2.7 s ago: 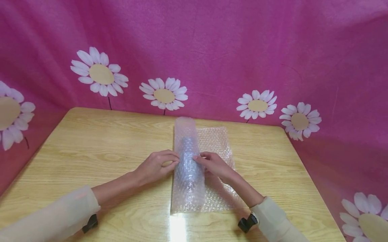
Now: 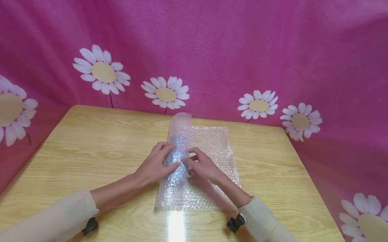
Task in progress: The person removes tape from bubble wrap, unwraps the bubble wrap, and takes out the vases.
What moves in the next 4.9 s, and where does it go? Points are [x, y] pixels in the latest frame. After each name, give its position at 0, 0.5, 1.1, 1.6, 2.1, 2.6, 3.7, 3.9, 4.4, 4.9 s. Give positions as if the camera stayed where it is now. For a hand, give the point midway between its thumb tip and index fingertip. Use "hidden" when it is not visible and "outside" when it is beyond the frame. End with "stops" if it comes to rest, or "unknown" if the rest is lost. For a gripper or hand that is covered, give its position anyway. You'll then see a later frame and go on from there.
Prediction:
left hand: [181, 153] [175, 153] [182, 152] [182, 153] [183, 153] [182, 152] [175, 147] [172, 145] [165, 143] [160, 143]
right hand: [186, 154] [181, 152] [191, 156] [204, 165] unknown

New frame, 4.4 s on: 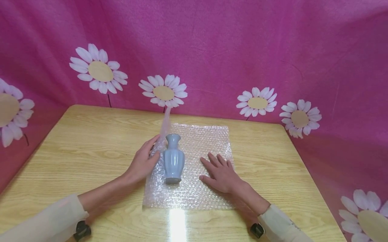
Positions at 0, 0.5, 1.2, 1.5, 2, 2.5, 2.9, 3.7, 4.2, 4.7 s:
bubble wrap sheet: [187, 164] [186, 163] [184, 163] [184, 164] [183, 163] [182, 163] [181, 163] stops
left hand: [163, 142] [159, 142] [152, 142] [152, 141] [150, 137] [148, 139] [144, 139] [137, 143] [135, 143] [139, 144]

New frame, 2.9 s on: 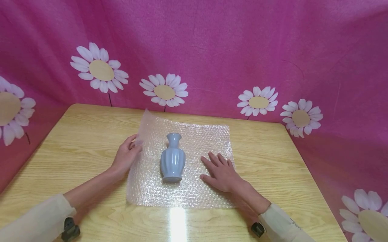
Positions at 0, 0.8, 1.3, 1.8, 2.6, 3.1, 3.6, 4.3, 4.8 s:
left hand: [144, 138] [138, 142] [136, 142] [140, 143] [153, 145] [163, 144] [171, 146] [179, 149] [182, 153]

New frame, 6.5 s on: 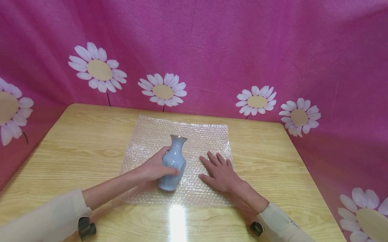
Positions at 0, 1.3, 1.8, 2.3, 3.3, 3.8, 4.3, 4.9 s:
light blue ceramic vase: [173, 163] [165, 150] [158, 143] [150, 136] [140, 129] [134, 125] [127, 121] [119, 118]
left hand: [180, 158] [172, 146] [164, 139] [156, 132] [145, 125] [140, 121] [134, 119] [125, 116]

